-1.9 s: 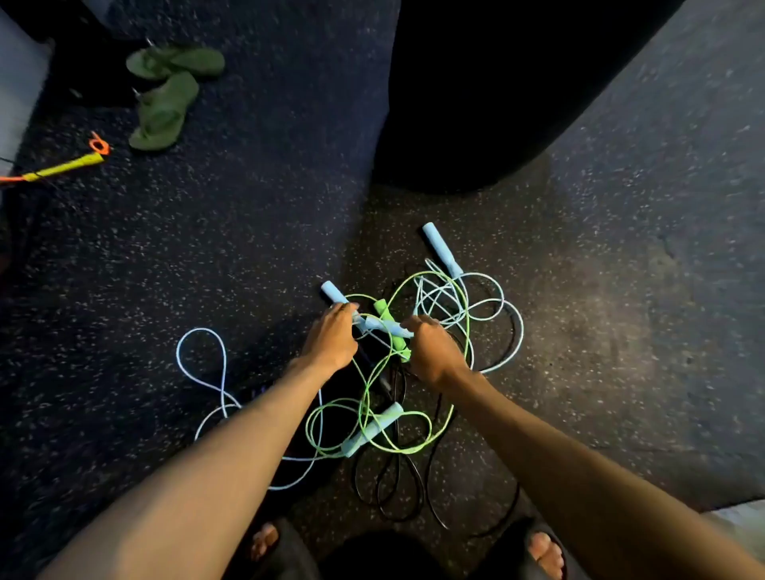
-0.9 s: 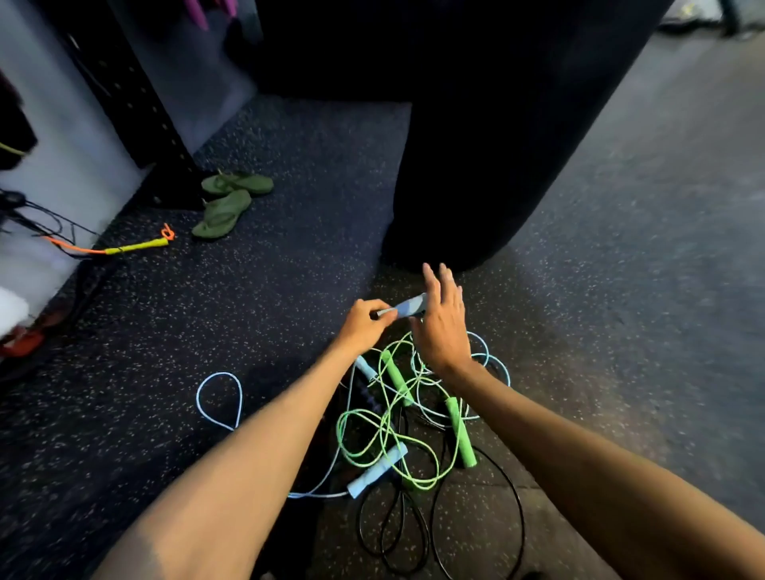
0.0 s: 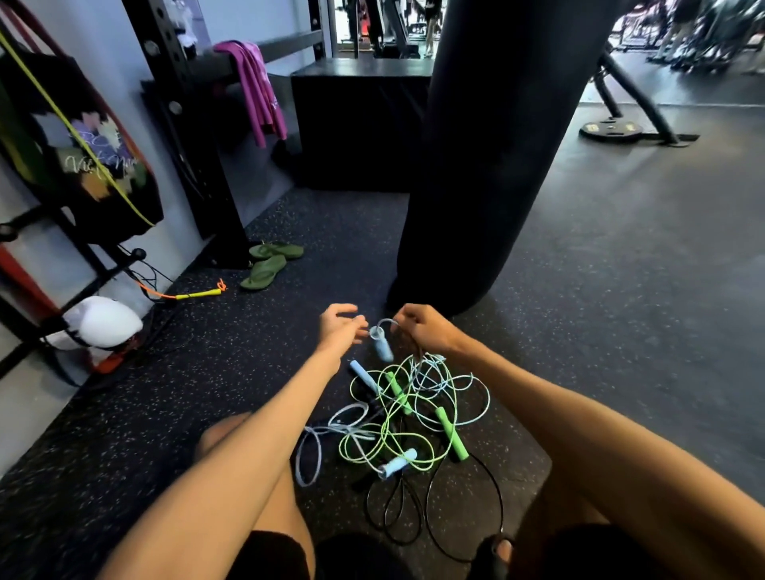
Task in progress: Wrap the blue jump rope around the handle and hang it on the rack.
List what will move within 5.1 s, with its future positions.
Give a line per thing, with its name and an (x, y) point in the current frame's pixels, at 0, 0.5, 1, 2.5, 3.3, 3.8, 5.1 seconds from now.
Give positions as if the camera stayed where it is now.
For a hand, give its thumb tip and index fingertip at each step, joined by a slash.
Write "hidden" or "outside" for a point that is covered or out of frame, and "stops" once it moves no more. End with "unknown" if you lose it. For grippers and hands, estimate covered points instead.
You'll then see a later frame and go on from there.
light blue jump rope: (381, 335) (376, 367) (379, 347) (387, 338) (380, 349) (356, 327) (381, 343)
left hand: (362, 324)/(364, 314) (413, 325)/(405, 347) (376, 289)/(389, 302) (360, 304)/(369, 315) (389, 298)/(399, 315) (335, 281)/(353, 282) (379, 292)/(379, 304)
right hand: (399, 317)/(398, 330) (416, 308)/(417, 313) (399, 353)/(401, 358) (404, 342)/(411, 345) (418, 290)/(423, 307) (393, 372)/(401, 371) (409, 326)/(414, 335)

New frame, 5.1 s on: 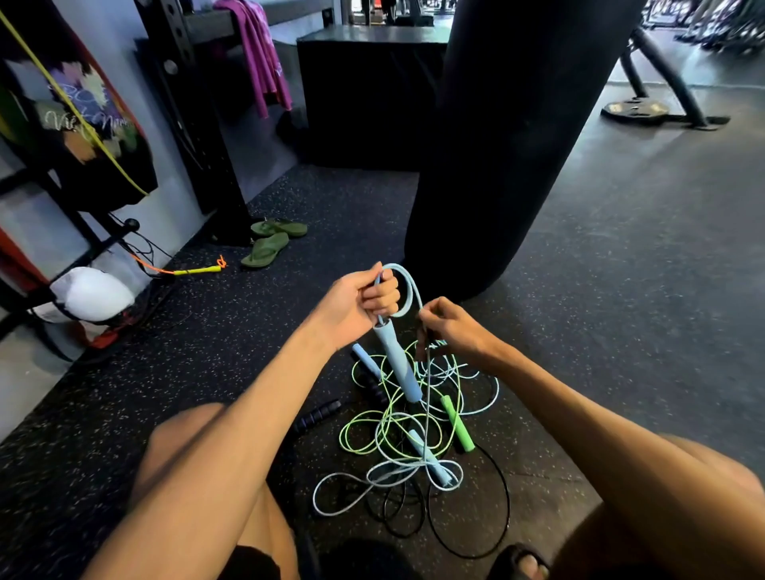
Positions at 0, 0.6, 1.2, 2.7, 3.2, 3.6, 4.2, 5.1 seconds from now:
light blue jump rope: (386, 325) (352, 300) (360, 322) (381, 342) (375, 304) (366, 306) (365, 343) (370, 308)
left hand: (386, 267)/(385, 280) (347, 255)/(361, 263) (369, 259)/(364, 285) (407, 291)/(390, 309) (357, 242)/(369, 253) (366, 254)/(376, 273) (404, 297)/(400, 329) (349, 245)/(361, 260)
right hand: (418, 307)/(423, 318) (405, 343)/(408, 347) (457, 309)/(446, 316) (427, 286)/(424, 292) (414, 351)/(427, 363) (406, 351)/(410, 357) (420, 298)/(422, 306) (410, 341)/(421, 341)

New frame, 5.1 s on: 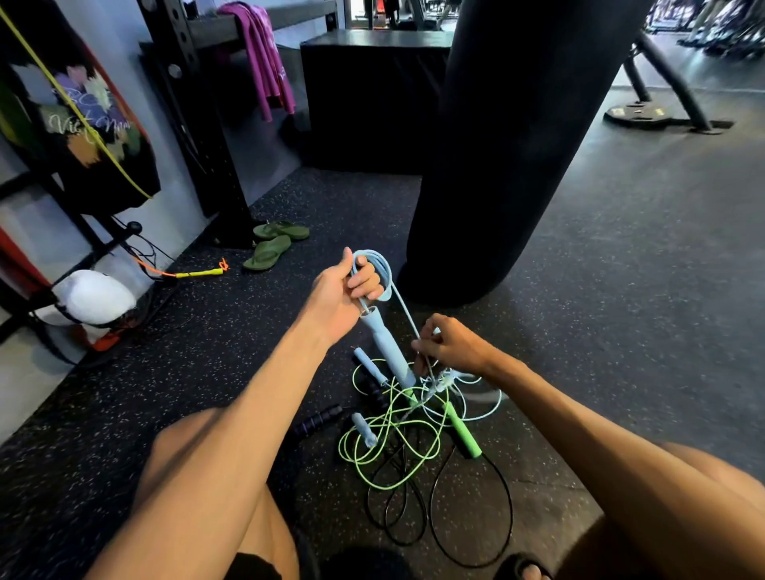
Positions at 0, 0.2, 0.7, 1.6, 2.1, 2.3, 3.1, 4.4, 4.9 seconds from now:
light blue jump rope: (372, 313) (367, 310) (364, 353) (383, 312) (365, 296) (389, 321) (372, 306) (387, 328) (359, 299)
left hand: (351, 251)/(363, 265) (349, 252)/(361, 266) (400, 290)/(396, 311) (361, 253)/(372, 263) (364, 267)/(373, 284) (395, 296)/(395, 321) (348, 248)/(366, 259) (388, 263)/(388, 290) (353, 260)/(367, 274)
right hand: (412, 347)/(423, 347) (409, 352)/(417, 352) (414, 296)/(416, 316) (429, 324)/(432, 329) (409, 334)/(412, 341) (419, 309)/(422, 321) (424, 330)/(430, 333) (433, 305)/(438, 312) (405, 365)/(410, 363)

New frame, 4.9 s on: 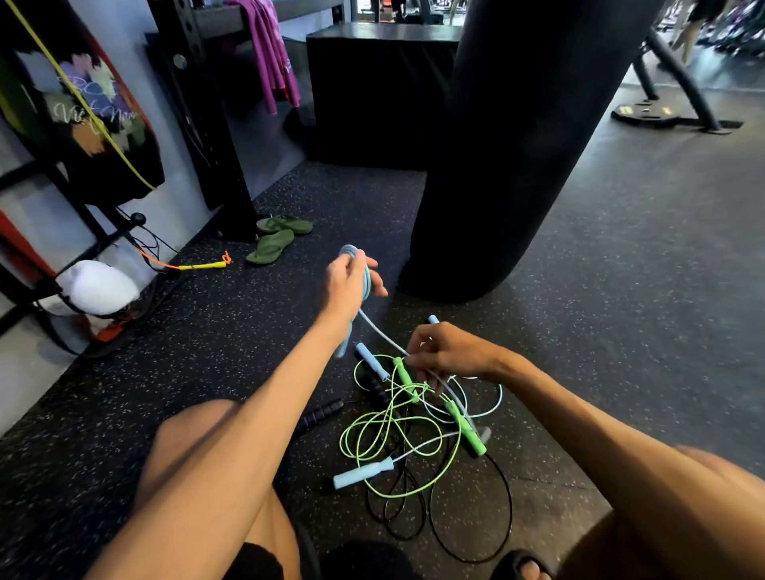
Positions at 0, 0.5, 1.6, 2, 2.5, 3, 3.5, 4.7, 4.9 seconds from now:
light blue jump rope: (363, 293) (389, 336) (391, 332) (399, 333) (393, 313) (372, 283) (401, 342) (388, 319) (396, 337)
left hand: (358, 254)/(372, 268) (414, 302)/(413, 329) (400, 286)/(390, 300) (410, 282)/(395, 298) (385, 260)/(391, 275) (381, 273)/(388, 292) (423, 289)/(414, 319) (403, 287)/(403, 319) (418, 298)/(416, 334)
right hand: (408, 360)/(413, 359) (429, 296)/(430, 306) (446, 324)/(461, 293) (421, 338)/(435, 326) (421, 346)/(420, 352) (413, 329)/(417, 332) (434, 290)/(446, 299) (429, 301)/(430, 305) (434, 293)/(440, 298)

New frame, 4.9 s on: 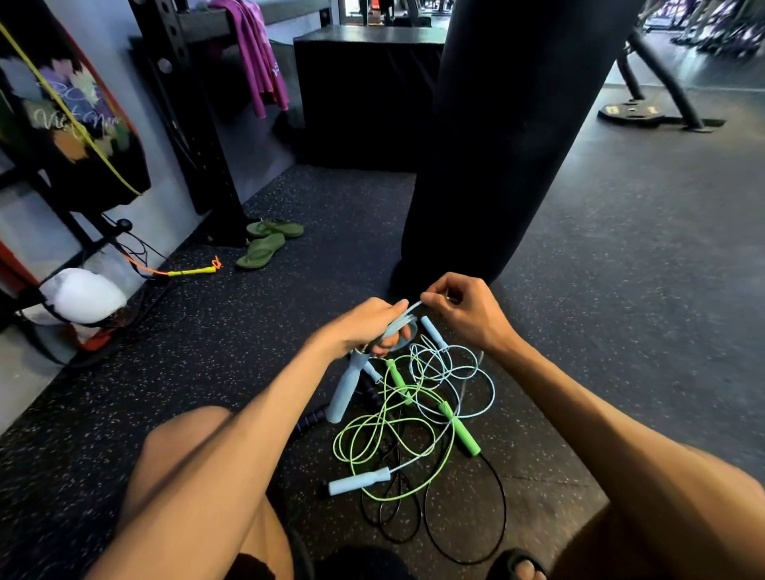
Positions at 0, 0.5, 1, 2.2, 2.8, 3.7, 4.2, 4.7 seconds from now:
light blue jump rope: (385, 340) (383, 307) (373, 301) (355, 299) (395, 345) (357, 293) (366, 326) (241, 398)
left hand: (406, 300)/(405, 336) (364, 257)/(381, 275) (382, 281)/(385, 313) (358, 258)/(373, 274) (412, 302)/(403, 337) (355, 252)/(372, 263) (382, 315)/(374, 336) (232, 311)/(234, 383)
right hand: (422, 294)/(428, 299) (419, 320)/(422, 324) (400, 330)/(402, 333) (400, 358)/(404, 359) (414, 305)/(427, 313) (405, 354)/(412, 355) (380, 339)/(390, 342) (245, 371)/(245, 353)

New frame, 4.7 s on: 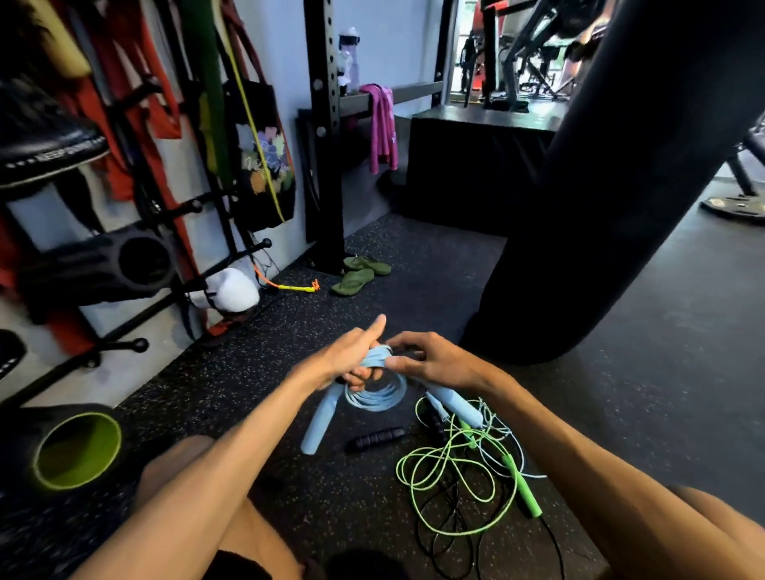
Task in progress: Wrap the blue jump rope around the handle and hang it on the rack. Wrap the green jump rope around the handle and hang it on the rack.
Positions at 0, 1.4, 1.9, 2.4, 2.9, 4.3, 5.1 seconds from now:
light blue jump rope: (377, 383) (151, 352) (117, 353) (120, 352) (120, 352) hidden hidden
green jump rope: (460, 472) (460, 472) (460, 472) (460, 472) (460, 472) (450, 456) (491, 444)
left hand: (388, 316)/(380, 368) (133, 346)/(130, 340) (101, 360)/(106, 348) (150, 377)/(134, 374) (275, 378)/(274, 378) (502, 475)/(499, 465) (522, 426)/(509, 428)
right hand: (388, 362)/(384, 350) (158, 326)/(155, 326) (135, 342)/(132, 339) (196, 368)/(188, 362) (320, 383)/(318, 384) (532, 494)/(537, 486) (532, 458)/(533, 452)

